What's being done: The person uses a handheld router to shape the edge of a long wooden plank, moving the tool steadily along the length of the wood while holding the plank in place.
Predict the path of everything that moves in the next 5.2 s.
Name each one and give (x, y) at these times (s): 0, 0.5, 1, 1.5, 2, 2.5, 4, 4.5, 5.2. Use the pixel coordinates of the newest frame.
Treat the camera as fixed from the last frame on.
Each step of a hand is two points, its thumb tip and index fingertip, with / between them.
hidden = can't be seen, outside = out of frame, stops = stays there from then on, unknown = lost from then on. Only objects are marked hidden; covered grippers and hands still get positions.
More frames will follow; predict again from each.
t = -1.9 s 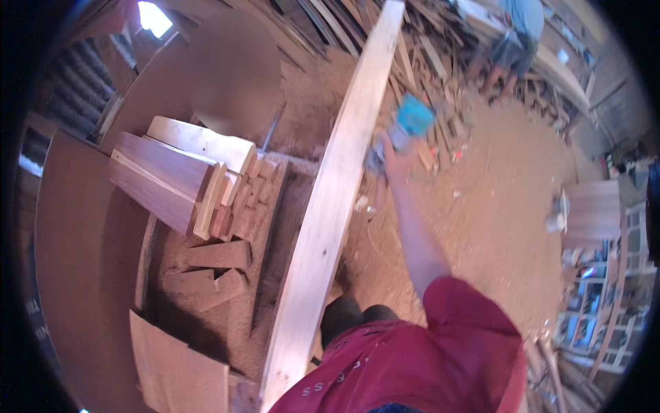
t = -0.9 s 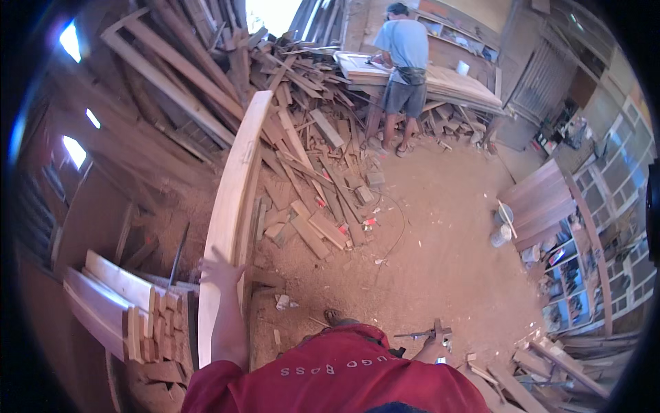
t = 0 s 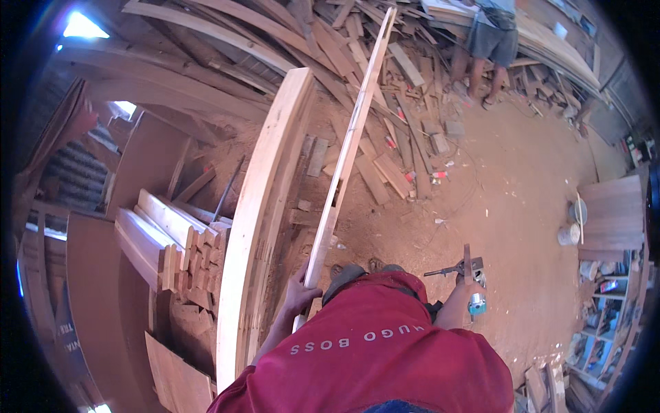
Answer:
teal handheld router: (475, 289) (474, 272) (476, 260) (469, 252) (469, 247) (479, 262) (464, 266) (318, 195) (264, 169)
long pale wooden plank: (328, 222) (243, 185) (154, 279) (184, 284) (215, 257) (231, 245) (249, 280) (259, 268) (261, 223)
left hand: (321, 292)/(312, 261) (278, 267)/(255, 235) (160, 291)/(139, 273) (140, 357)/(133, 342) (187, 327)/(195, 321) (210, 289)/(210, 278) (251, 331)/(223, 308) (246, 348)/(219, 330) (247, 233)/(239, 222)
right hand: (493, 258)/(482, 254) (485, 232)/(472, 231) (482, 227)/(469, 227) (482, 233)/(469, 234) (483, 237)/(469, 238) (486, 239)/(473, 240) (451, 254)/(454, 245) (295, 195)/(322, 187) (249, 182)/(272, 171)

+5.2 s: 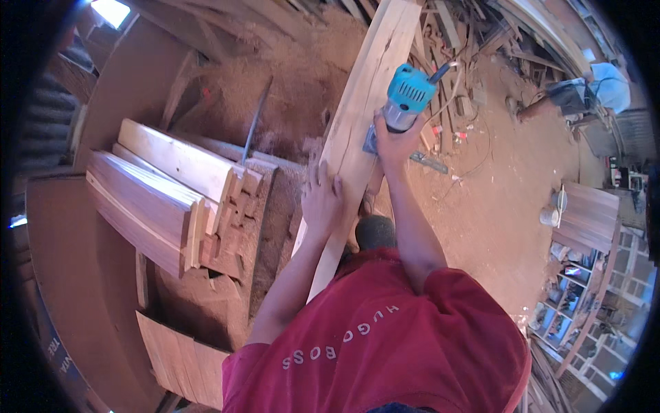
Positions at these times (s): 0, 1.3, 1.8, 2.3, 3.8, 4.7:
teal handheld router: (402, 105) (408, 108) (410, 94) (412, 80) (420, 44) (427, 28)
right hand: (375, 115)/(408, 110) (378, 109)/(416, 104) (380, 94)/(422, 89) (384, 79)/(424, 75) (392, 45)/(432, 44) (401, 29)/(438, 32)

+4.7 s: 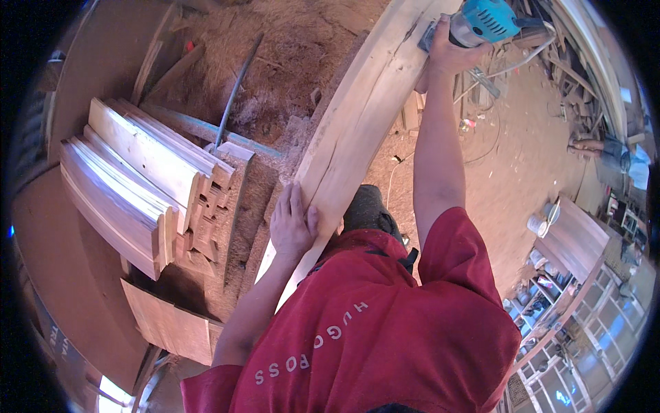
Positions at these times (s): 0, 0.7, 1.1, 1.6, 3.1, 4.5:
teal handheld router: (472, 25) (480, 13) (484, 5) outside outside (488, 3)
right hand: (436, 17)/(485, 33) (444, 2)/(490, 21) outside/(492, 15) outside/(494, 7) outside outside/(499, 9)

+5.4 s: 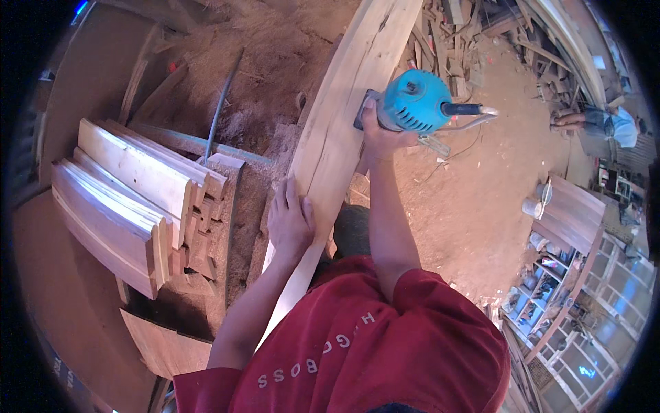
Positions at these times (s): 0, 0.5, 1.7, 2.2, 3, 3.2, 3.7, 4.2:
teal handheld router: (405, 106) (446, 12) outside (438, 186) (312, 295) (315, 287) (297, 297) (315, 256)
long pale wooden plank: (322, 170) (334, 153) (319, 161) (291, 264) (276, 297) (277, 294) (274, 299) (279, 276)
left hand: (307, 200)/(289, 177) (309, 209)/(290, 187) (304, 204)/(286, 183) (259, 267)/(261, 251) (256, 305)/(256, 289) (258, 305)/(257, 289) (255, 308)/(254, 292) (256, 310)/(255, 295)
right hand: (365, 101)/(412, 94) (413, 6)/(456, 10) outside (407, 186)/(437, 173) (281, 308)/(324, 286) (289, 297)/(330, 286) (276, 302)/(312, 298) (289, 263)/(331, 258)

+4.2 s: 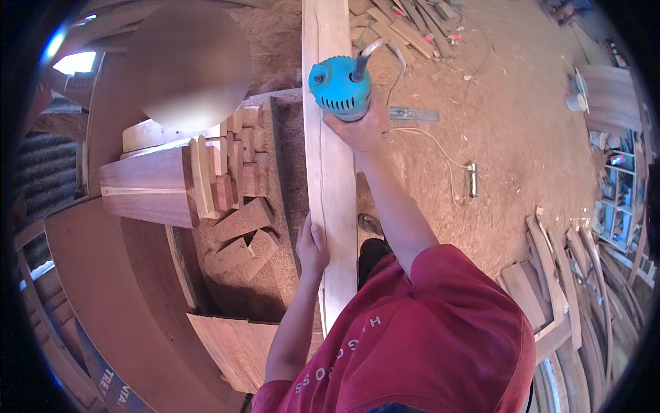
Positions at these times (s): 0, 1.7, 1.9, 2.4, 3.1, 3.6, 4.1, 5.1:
teal handheld router: (341, 90) (356, 40) (354, 181) (358, 279) (358, 184) (353, 120) (351, 64) (346, 77)
long pale wooden plank: (332, 176) (337, 196) (339, 237) (338, 216) (341, 237) (334, 219) (331, 177) (334, 212)
left hand: (315, 225)/(312, 211) (316, 221)/(312, 207) (312, 214)/(310, 198) (311, 210)/(311, 196) (314, 213)/(310, 198) stops
right hand: (321, 114)/(357, 85) (330, 50)/(367, 28) (327, 207)/(368, 174) (333, 284)/(361, 261) (328, 201)/(368, 177) (324, 145)/(363, 114) (326, 81)/(365, 57) (318, 98)/(361, 68)

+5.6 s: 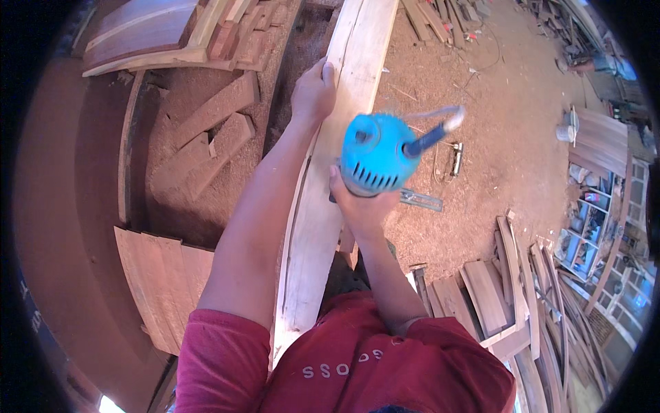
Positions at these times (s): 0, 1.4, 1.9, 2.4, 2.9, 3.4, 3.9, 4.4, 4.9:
teal handheld router: (373, 157) (392, 202) (404, 146) (413, 51) (416, 1) outside outside outside outside
long pale wooden plank: (340, 119) (346, 141) (342, 142) (347, 136) (351, 109) (349, 87) (348, 76) (350, 58) (353, 41)
left hand: (328, 63)/(328, 57) (334, 63)/(331, 57) (334, 65)/(329, 60) (333, 68)/(328, 61) (330, 71)/(325, 64) (325, 75)/(322, 68) (322, 80)/(319, 72) (319, 85)/(315, 79) (320, 86)/(315, 82)
right hand: (334, 167)/(374, 146) (339, 188)/(378, 165) (339, 139)/(377, 117) (364, 57)/(415, 45) (375, 6)/(427, 1) outside outside outside outside

